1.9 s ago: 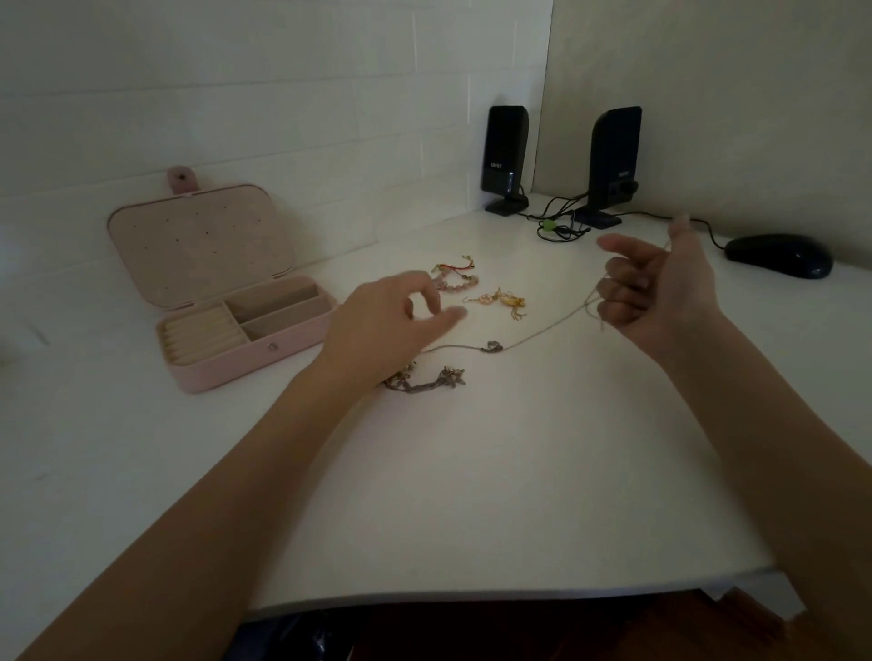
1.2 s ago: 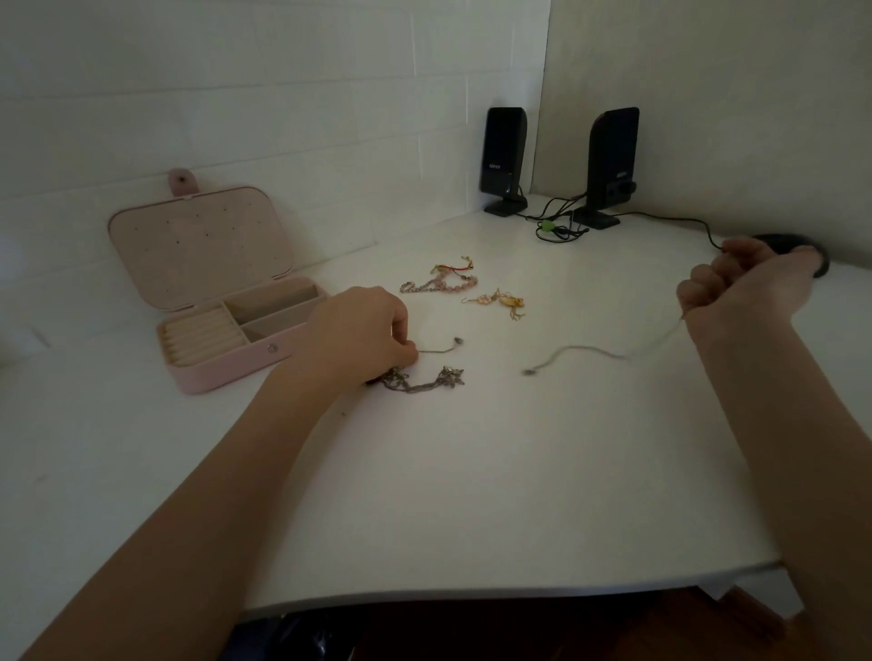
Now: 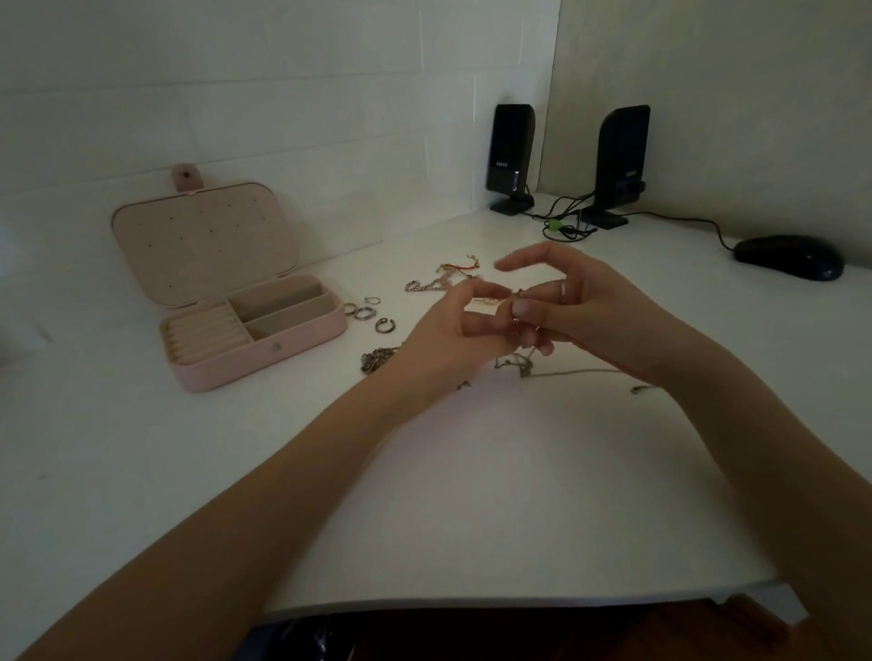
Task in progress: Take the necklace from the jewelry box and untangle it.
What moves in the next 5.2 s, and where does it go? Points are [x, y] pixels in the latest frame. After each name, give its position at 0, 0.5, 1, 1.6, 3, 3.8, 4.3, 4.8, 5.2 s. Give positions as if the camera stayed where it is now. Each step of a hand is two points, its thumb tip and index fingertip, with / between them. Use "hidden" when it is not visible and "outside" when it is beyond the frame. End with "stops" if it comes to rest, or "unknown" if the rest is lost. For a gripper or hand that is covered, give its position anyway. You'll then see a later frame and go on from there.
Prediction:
thin dark chain necklace: [525, 364] [539, 293] [646, 263] [665, 282] [631, 297] stops
fine silver pendant necklace: hidden hidden [429, 372] [429, 372] hidden [373, 333] [395, 319] [418, 299] [452, 271]
tangled bunch of necklaces: [379, 360] [379, 360] [379, 360] [379, 360] [391, 368] [387, 366] [390, 366] [390, 371] [379, 378]
left hand: [529, 335]/[512, 299] [496, 312]/[522, 336] [553, 285]/[561, 298] [579, 329]/[593, 325] [366, 344]/[373, 342] [363, 308]/[364, 294] [348, 333]/[366, 318] [390, 328]/[389, 351] [373, 309]/[370, 330]
right hand: [510, 309]/[494, 282] [603, 236]/[598, 229] [701, 232]/[694, 226] [701, 250]/[690, 246] [378, 353]/[377, 346] [359, 325]/[379, 313] [415, 277]/[412, 274] [454, 240]/[453, 238] [527, 219]/[525, 216]

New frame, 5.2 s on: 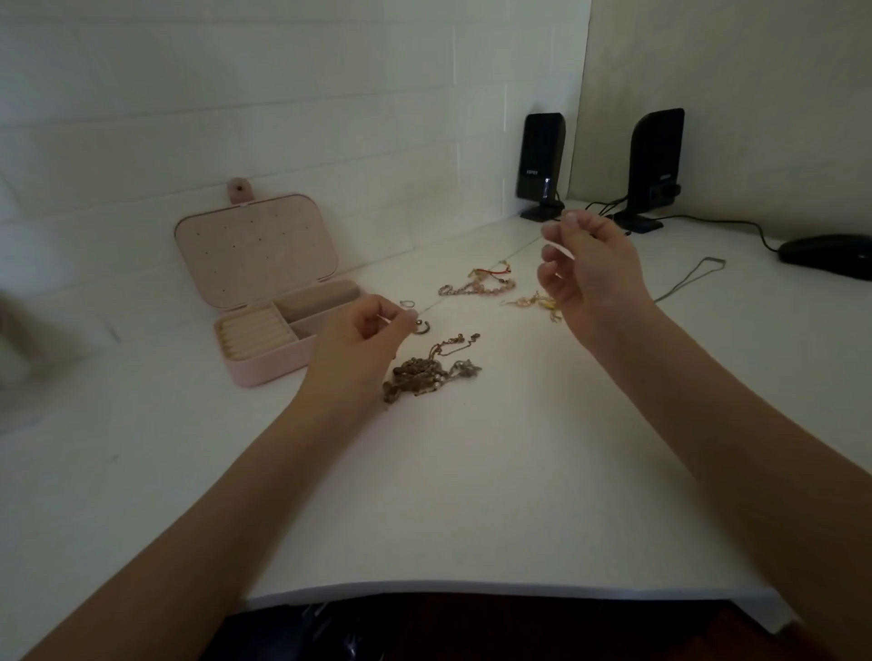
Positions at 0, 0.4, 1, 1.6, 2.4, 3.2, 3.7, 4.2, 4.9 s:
fine silver pendant necklace: [486, 273] [497, 273] [519, 284] [478, 361] [462, 354] [456, 356] [450, 364] [451, 349] [429, 340]
tangled bunch of necklaces: [416, 375] [392, 396] [371, 394] [382, 383] [392, 387] [388, 385] [399, 389] stops
left hand: [410, 308]/[407, 329] [411, 314]/[401, 350] [407, 325]/[408, 350] [413, 321]/[416, 319] [426, 334]/[416, 313] [395, 289]/[400, 301] [442, 325]/[446, 325] [401, 306]/[405, 321] [426, 323]/[371, 324]
right hand: [561, 220]/[559, 218] [594, 226]/[587, 220] [644, 225]/[640, 217] [463, 297]/[434, 305] [441, 287]/[446, 301] [439, 304]/[445, 313] [432, 307]/[437, 315] [446, 301]/[428, 295] [446, 311]/[425, 304]

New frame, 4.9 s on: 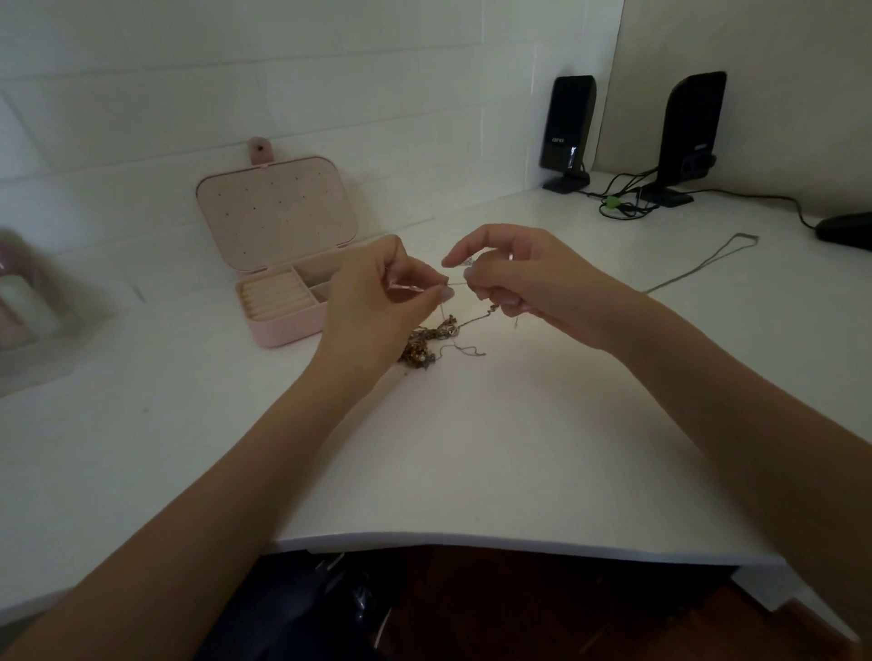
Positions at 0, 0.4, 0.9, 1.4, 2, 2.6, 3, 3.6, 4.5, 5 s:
fine silver pendant necklace: [450, 307] [452, 311] [470, 321] [496, 326] [493, 324] [503, 327] [508, 328] [515, 326] [513, 323] [511, 319]
left hand: [447, 289]/[393, 286] [446, 279]/[386, 274] [443, 281]/[391, 271] [440, 281]/[391, 278] [440, 292]/[444, 286] [441, 289]/[431, 271] [440, 282]/[455, 267] [454, 307]/[462, 306] [443, 268]/[453, 271] [452, 262]/[452, 271]
right hand: [468, 277]/[447, 269] [448, 288]/[437, 285] [449, 288]/[456, 298] [468, 283]/[468, 292] [461, 266]/[472, 269] [455, 272]/[459, 291] [462, 255]/[462, 281] [462, 254]/[466, 279] [459, 256]/[468, 263] [448, 265]/[457, 268]

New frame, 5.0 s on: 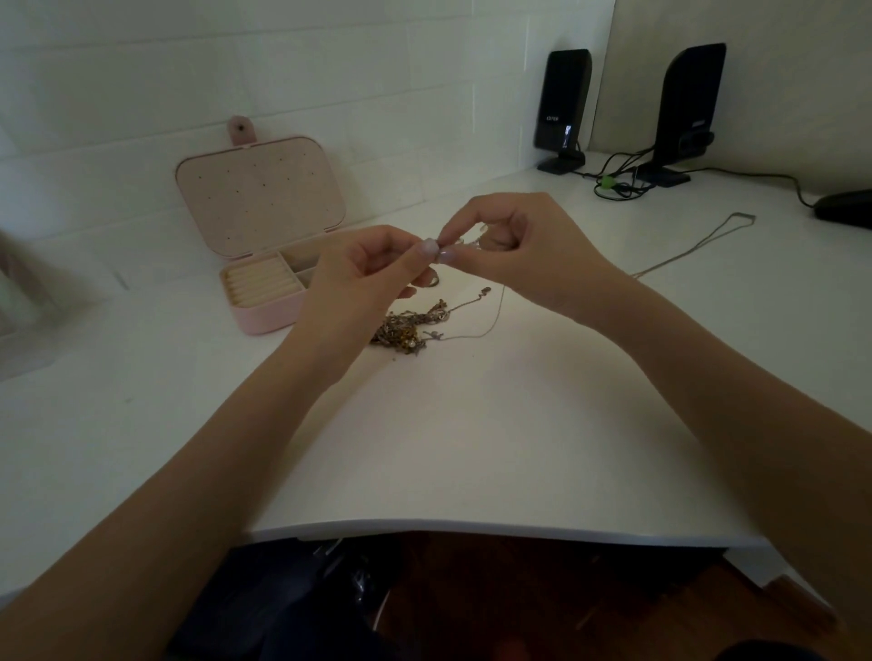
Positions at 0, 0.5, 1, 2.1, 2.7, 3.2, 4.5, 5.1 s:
fine silver pendant necklace: [500, 303] [494, 300] [456, 304] [449, 313] [450, 319] [493, 320] [456, 282] [473, 306]
left hand: [439, 244]/[439, 253] [441, 246]/[436, 257] [431, 252]/[437, 270] [434, 258]/[430, 272] [438, 262]/[432, 277] [424, 250]/[424, 265] [359, 221]/[373, 233] [391, 234]/[393, 248]
right hand: [435, 247]/[445, 250] [438, 245]/[447, 250] [434, 267]/[439, 276] [444, 282]/[435, 286] [441, 276]/[442, 292] [444, 266]/[449, 282] [449, 299]/[456, 296] [450, 244]/[456, 254]

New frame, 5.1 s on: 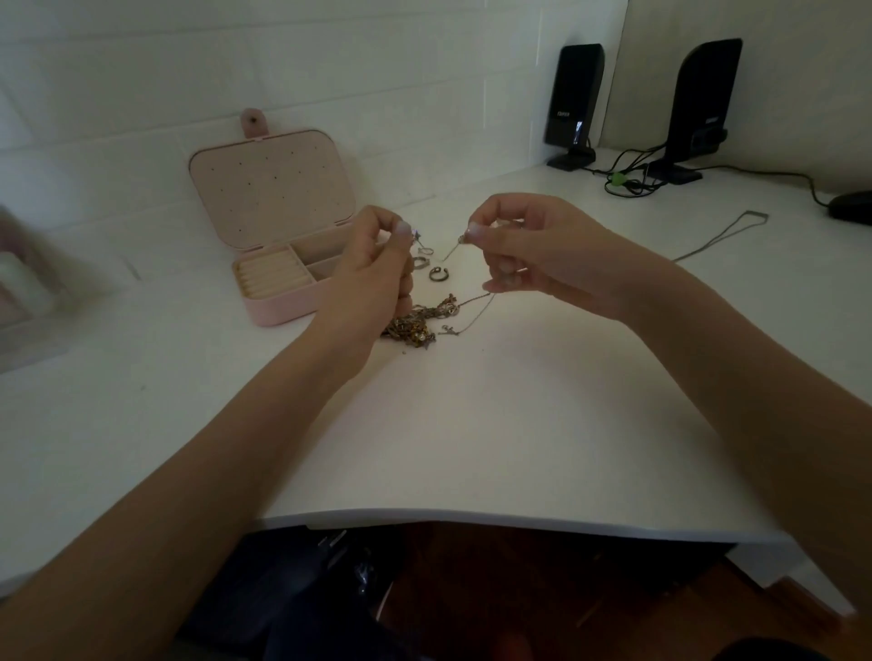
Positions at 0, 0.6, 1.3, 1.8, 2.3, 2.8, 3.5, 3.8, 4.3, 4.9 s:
fine silver pendant necklace: [484, 300] [485, 302] [468, 302] [470, 302] [468, 304] [461, 309] [433, 319] [444, 320] [441, 292] [479, 242]
left hand: [403, 227]/[405, 241] [425, 226]/[428, 250] [429, 246]/[444, 259] [457, 253]/[428, 267] [432, 239]/[429, 255] [446, 258]/[445, 282] [414, 231]/[431, 276] [450, 258]/[438, 280] [444, 243]/[453, 279] [459, 249]/[469, 286]
right hand: [463, 238]/[468, 248] [443, 237]/[443, 265] [450, 223]/[458, 233] [446, 234]/[455, 238] [446, 240]/[450, 245] [448, 239]/[456, 244] [448, 238]/[453, 239] [446, 231]/[452, 229] [470, 189]/[478, 197] [533, 150]/[530, 157]

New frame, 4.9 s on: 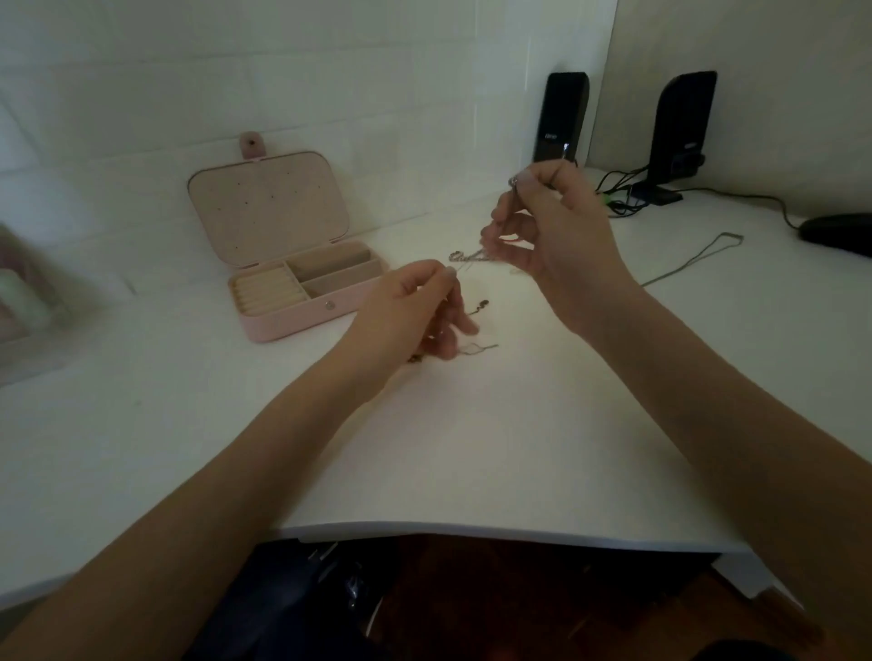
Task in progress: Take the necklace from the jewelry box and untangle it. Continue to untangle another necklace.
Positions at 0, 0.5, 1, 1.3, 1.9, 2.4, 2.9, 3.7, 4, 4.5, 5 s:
fine silver pendant necklace: [463, 273] [828, 194] [820, 248] [812, 249] [763, 282] [727, 307] [728, 291] stops
tangled bunch of necklaces: [417, 356] [417, 356] [417, 356] [417, 356] [417, 356] [417, 356] [440, 320] [412, 320] [411, 326] [422, 321] [419, 310]
left hand: [448, 271]/[457, 306] [666, 286]/[668, 328] [695, 314]/[708, 307] [709, 325]/[734, 310] [747, 354]/[724, 291] [511, 326]/[493, 272] [437, 318]/[444, 279] [418, 253]/[427, 281] [439, 257]/[442, 276] [440, 274]/[439, 295] [386, 246]/[405, 274]
right hand: [517, 180]/[515, 187] [822, 118]/[817, 121] [774, 231]/[775, 235] [769, 240]/[767, 246] [702, 271]/[722, 264] [744, 271]/[740, 275] [748, 244]/[756, 224] [436, 282]/[428, 271] [435, 285]/[435, 280] [480, 239]/[467, 247] [525, 200]/[512, 218]

